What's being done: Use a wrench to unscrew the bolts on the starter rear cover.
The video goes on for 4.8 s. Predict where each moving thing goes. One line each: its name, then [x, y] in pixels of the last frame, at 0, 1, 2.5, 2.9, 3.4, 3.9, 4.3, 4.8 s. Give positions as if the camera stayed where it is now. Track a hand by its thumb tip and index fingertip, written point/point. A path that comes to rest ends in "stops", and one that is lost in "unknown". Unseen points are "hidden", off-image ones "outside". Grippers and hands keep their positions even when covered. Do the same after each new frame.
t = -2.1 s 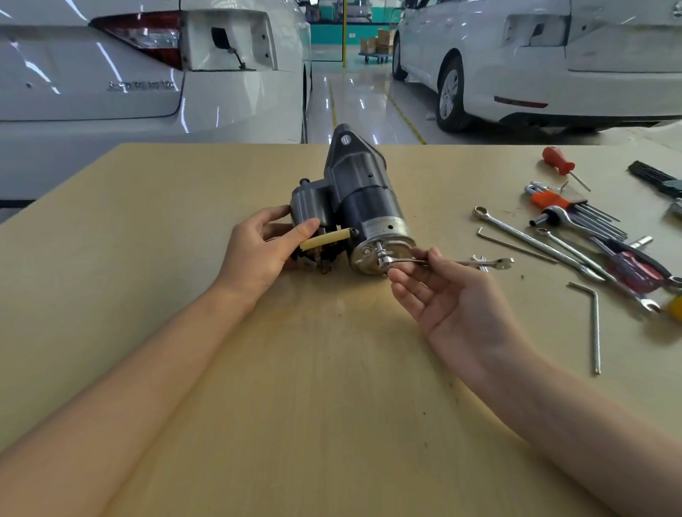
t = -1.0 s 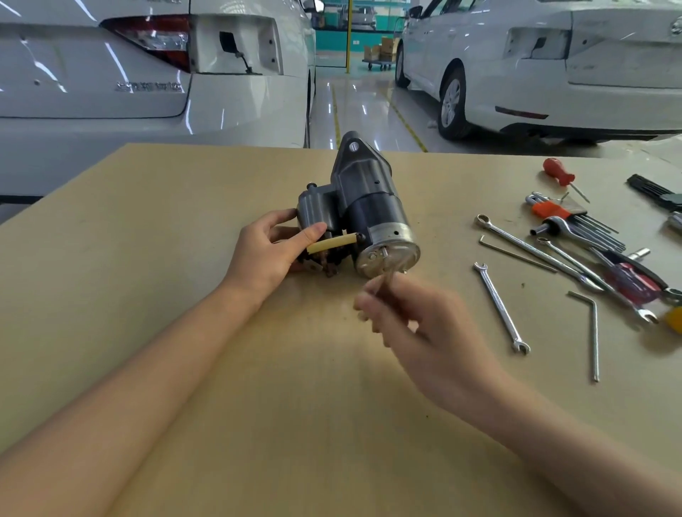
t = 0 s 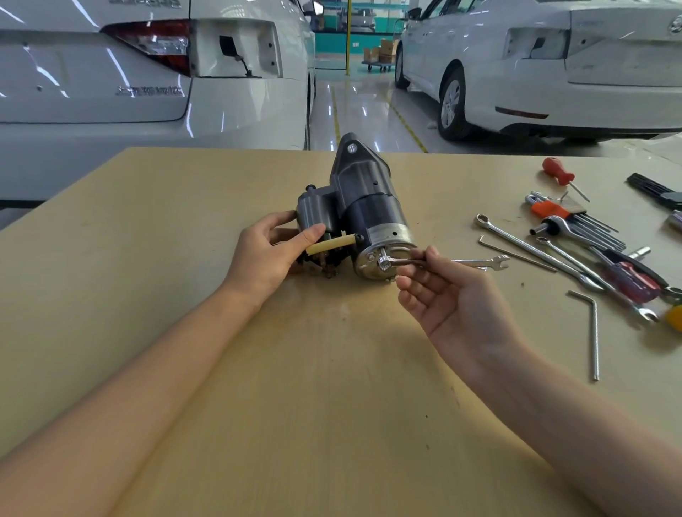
silver combination wrench: [445, 262] [327, 299] [326, 291] [408, 269] [451, 257] [325, 279] [398, 283] [454, 254]
right hand: [418, 250]/[407, 256] [353, 290]/[344, 288] [355, 291]/[353, 292] [375, 287]/[371, 298] [424, 248]/[408, 254] [335, 269]/[333, 275] [365, 291]/[363, 309] [426, 246]/[408, 257]

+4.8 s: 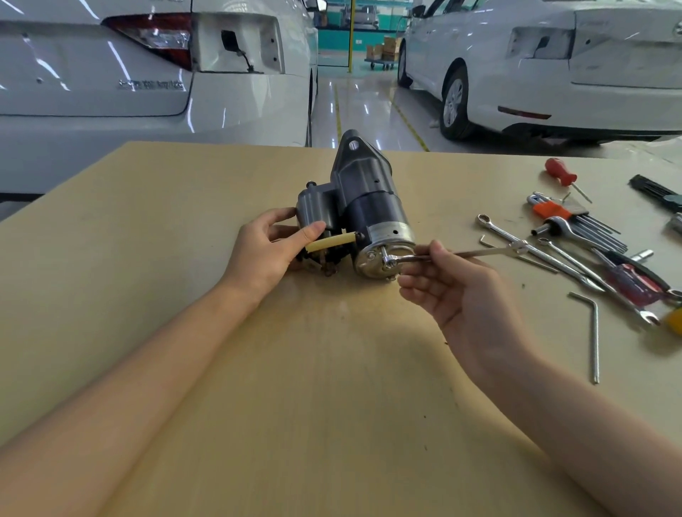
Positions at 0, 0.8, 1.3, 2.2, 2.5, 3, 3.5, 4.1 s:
silver combination wrench: [455, 254] [330, 292] [441, 262] [324, 255] [317, 324] [447, 263] [440, 228] [328, 341]
right hand: [427, 244]/[409, 256] [350, 274]/[339, 284] [410, 259]/[394, 271] [338, 251]/[337, 257] [334, 320]/[341, 321] [418, 259]/[407, 258] [409, 236]/[403, 247] [334, 338]/[341, 339]

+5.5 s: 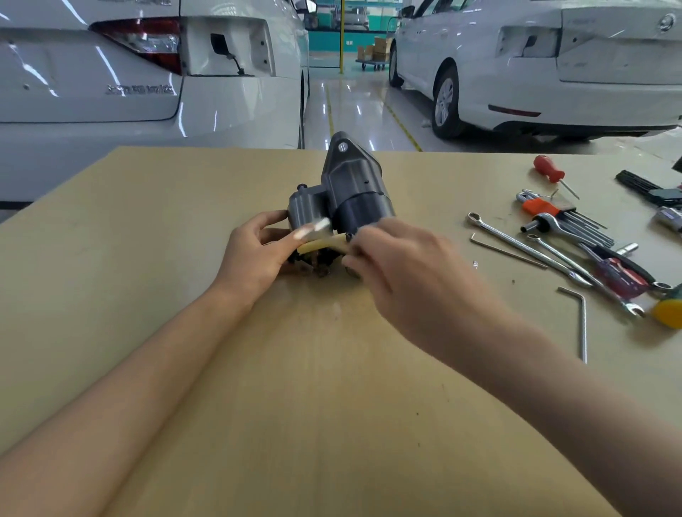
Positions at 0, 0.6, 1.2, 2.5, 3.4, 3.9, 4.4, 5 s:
silver combination wrench: [337, 240] [415, 257] [434, 216] hidden [441, 264] stops
left hand: [312, 222]/[291, 208] [311, 222]/[291, 207] [313, 223]/[292, 206] [286, 202]/[275, 206] [289, 205]/[294, 215] stops
right hand: [344, 252]/[355, 263] [392, 256]/[378, 270] [398, 231]/[394, 243] [382, 262]/[372, 277] [378, 255]/[353, 273] [379, 252]/[354, 271] [365, 269]/[378, 270] [364, 266]/[366, 272]

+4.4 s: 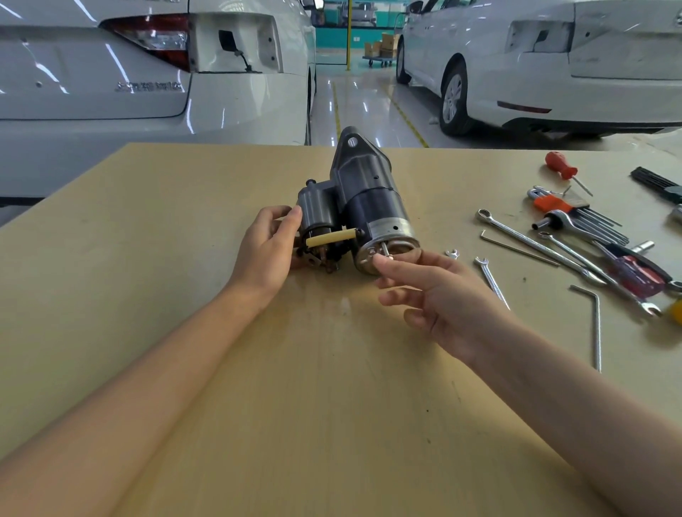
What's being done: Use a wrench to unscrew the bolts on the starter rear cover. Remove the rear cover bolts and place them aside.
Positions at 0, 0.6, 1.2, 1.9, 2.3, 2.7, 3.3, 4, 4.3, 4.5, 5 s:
left hand: [299, 202]/[305, 211] [298, 203]/[304, 211] [294, 204]/[303, 212] [294, 205]/[306, 213] [296, 204]/[307, 214] [295, 205]/[305, 213] [322, 215]/[312, 199] [370, 260]/[365, 200] [368, 261]/[364, 201] [364, 264]/[363, 202] [406, 255]/[396, 274]
right hand: [375, 264]/[388, 265] [374, 261]/[376, 267] [376, 259]/[369, 268] [382, 254]/[361, 267] [383, 250]/[359, 267] [385, 238]/[370, 264] [382, 249]/[362, 261] [380, 260]/[394, 278] [379, 248]/[373, 282] [386, 253]/[360, 275] [361, 295]/[385, 280]

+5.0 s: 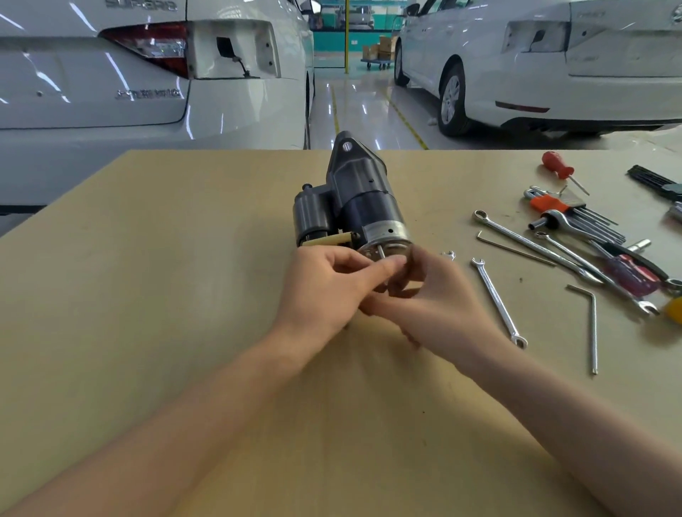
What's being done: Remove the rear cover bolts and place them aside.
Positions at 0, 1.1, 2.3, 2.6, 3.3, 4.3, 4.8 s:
long steel bolt: [382, 255] [383, 255] [383, 256] [385, 260] [392, 319] [238, 297] [229, 285]
left hand: [401, 258]/[392, 276] [387, 262]/[407, 266] [370, 260]/[387, 266] [383, 241]/[392, 260] [388, 253]/[404, 254] [244, 285]/[245, 265] [239, 260]/[239, 251]
right hand: [357, 299]/[381, 283] [421, 274]/[399, 268] [373, 255]/[346, 277] [359, 271]/[365, 299] [363, 393]/[400, 435] [380, 254]/[364, 296] [396, 241]/[379, 287]

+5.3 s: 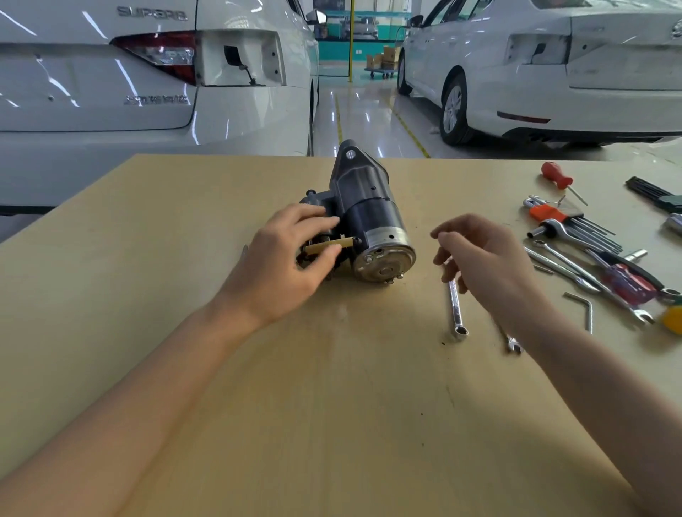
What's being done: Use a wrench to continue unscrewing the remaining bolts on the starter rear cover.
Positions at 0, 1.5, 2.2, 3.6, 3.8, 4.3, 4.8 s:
slim silver combination wrench: [509, 339] [445, 222] [446, 257] [431, 240] [431, 248] [426, 258] [427, 249]
left hand: [332, 250]/[335, 221] [348, 271]/[359, 224] [348, 273]/[359, 224] [381, 270]/[359, 224] [376, 268]/[353, 224] [370, 263]/[351, 225] [370, 259]/[363, 219]
right hand: [446, 237]/[429, 239] [461, 208]/[455, 214] [436, 218]/[422, 208] [416, 245]/[414, 244] [416, 250]/[414, 250] [411, 253]/[407, 254] [412, 243]/[410, 248]

